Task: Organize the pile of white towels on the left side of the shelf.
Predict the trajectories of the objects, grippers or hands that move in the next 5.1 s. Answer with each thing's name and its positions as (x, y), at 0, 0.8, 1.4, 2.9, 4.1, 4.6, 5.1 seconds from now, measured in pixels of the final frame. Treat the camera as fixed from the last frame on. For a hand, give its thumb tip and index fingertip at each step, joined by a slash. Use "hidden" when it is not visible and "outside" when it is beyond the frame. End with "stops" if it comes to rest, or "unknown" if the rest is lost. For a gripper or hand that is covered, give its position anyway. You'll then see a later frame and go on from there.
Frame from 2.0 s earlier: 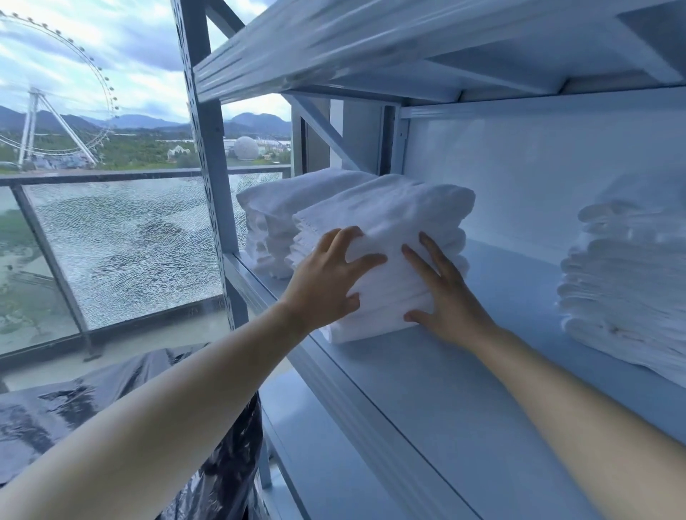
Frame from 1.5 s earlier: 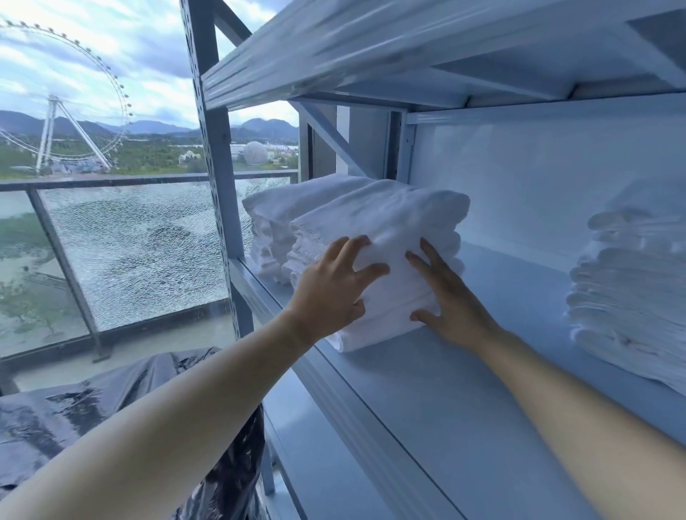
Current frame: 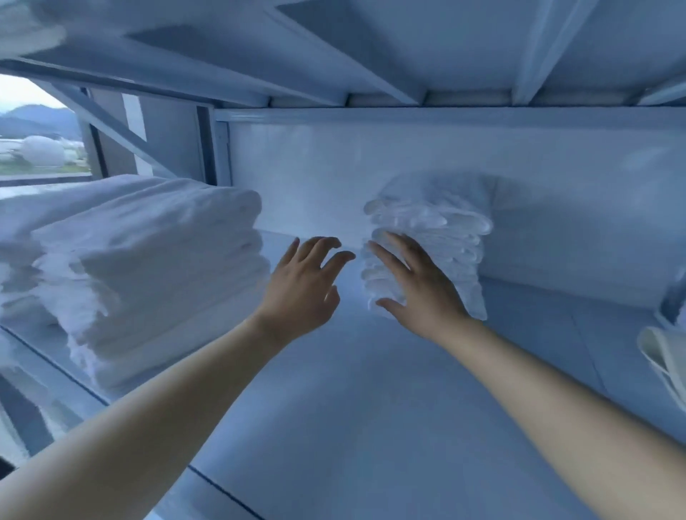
tall stack of folded white towels: (431, 241) (417, 248) (417, 248) (413, 257) (386, 287) (374, 297) (377, 297)
left hand: (331, 287)/(345, 256) (379, 320)/(415, 302) (374, 314)/(404, 308) (392, 329)/(409, 310) (337, 375)/(346, 367) (340, 406)/(363, 358) (377, 383)/(404, 329)
right hand: (377, 297)/(374, 240) (452, 321)/(444, 291) (468, 318)/(443, 297) (457, 348)/(448, 326) (433, 397)/(440, 391) (452, 394)/(444, 344) (448, 352)/(451, 278)

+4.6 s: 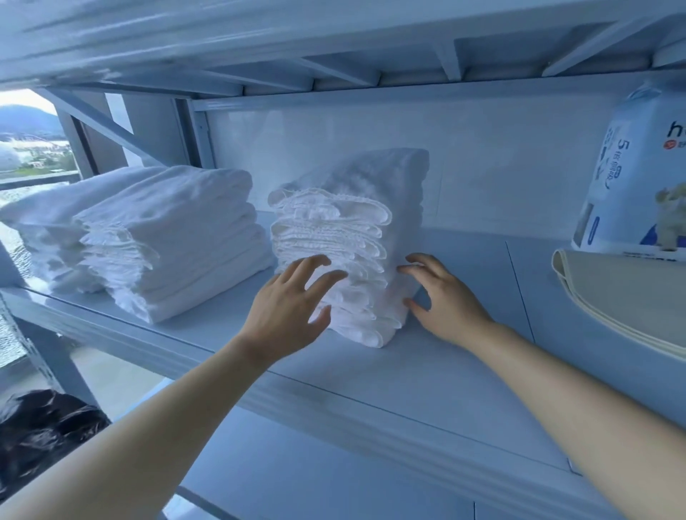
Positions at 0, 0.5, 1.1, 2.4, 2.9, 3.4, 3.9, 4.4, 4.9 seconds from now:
tall stack of folded white towels: (349, 244) (370, 243) (376, 240) (297, 249) (299, 244) (297, 242) (300, 242) stops
left hand: (328, 309)/(340, 274) (353, 294)/(368, 254) (345, 290)/(368, 262) (303, 298)/(276, 229) (298, 280)/(265, 228) (287, 315)/(290, 279) (291, 320)/(301, 295) (282, 302)/(296, 292) (304, 308)/(310, 297)
right hand: (406, 298)/(399, 266) (403, 273)/(400, 219) (393, 274)/(402, 222) (319, 279)/(323, 216) (314, 275)/(316, 219) (324, 286)/(320, 261) (346, 302)/(332, 284) (345, 296)/(325, 288) (351, 288)/(335, 283)

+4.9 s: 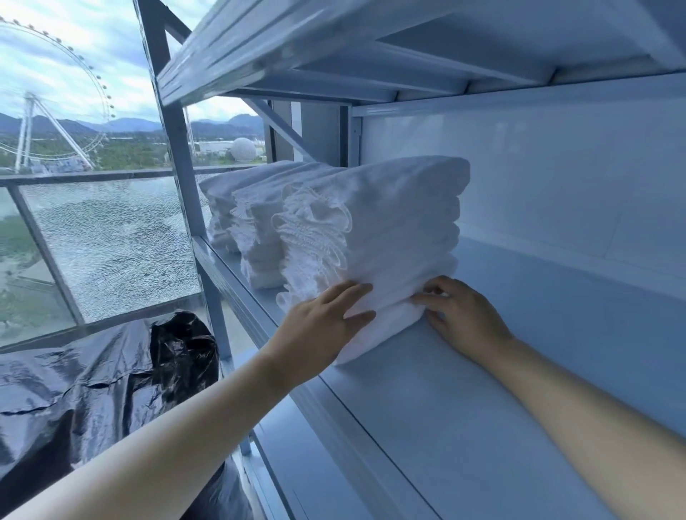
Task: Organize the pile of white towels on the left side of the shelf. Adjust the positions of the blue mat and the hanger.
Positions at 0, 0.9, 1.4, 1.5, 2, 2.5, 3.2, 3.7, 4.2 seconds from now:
tall stack of folded white towels: (372, 249) (371, 246) (370, 247) (371, 246) (365, 247) (346, 250) (261, 287) (261, 287) hidden
left hand: (357, 317)/(371, 308) (332, 336)/(343, 315) (312, 313)/(321, 294) (305, 312)/(312, 283) (318, 305)/(324, 296) (320, 310)/(330, 289) outside unknown
right hand: (431, 315)/(414, 303) (376, 330)/(363, 309) (356, 332)/(360, 302) (355, 326)/(360, 300) (369, 319)/(374, 289) (378, 319)/(382, 287) outside unknown

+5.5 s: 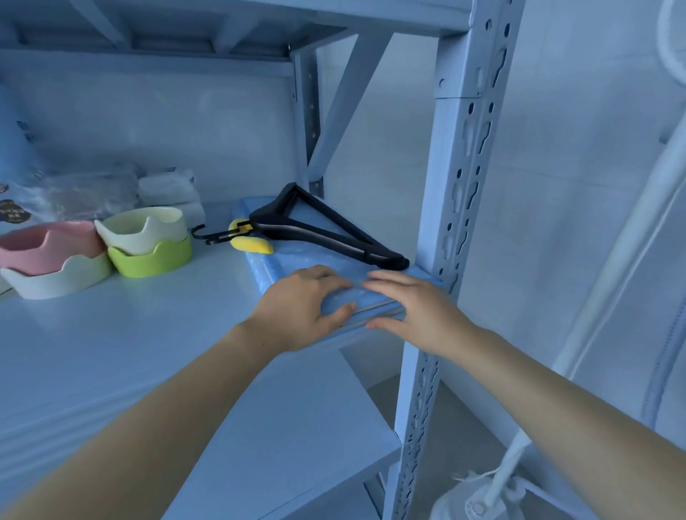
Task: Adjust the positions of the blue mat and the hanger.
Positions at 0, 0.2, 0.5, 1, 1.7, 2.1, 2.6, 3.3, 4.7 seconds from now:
folded blue dotted mat: (327, 268) (331, 264) (334, 261) (319, 248) (308, 248) (308, 248) (306, 247) (298, 240) (292, 232)
black clothes hanger: (316, 227) (316, 227) (316, 227) (316, 227) (294, 202) (286, 202) (284, 204) (278, 200) (283, 196)
left hand: (353, 302)/(352, 281) (356, 320)/(353, 284) (353, 318)/(352, 282) (336, 295)/(336, 262) (309, 239)/(309, 234) (299, 233)/(300, 218) (315, 247)/(307, 239) (308, 249)/(299, 233) (282, 240)/(276, 226)
right hand: (364, 321)/(360, 278) (364, 319)/(355, 281) (361, 312)/(352, 281) (344, 291)/(335, 265) (330, 234)/(329, 220) (331, 227)/(329, 217) (336, 232)/(328, 211) (329, 227)/(319, 207) (319, 229)/(315, 208)

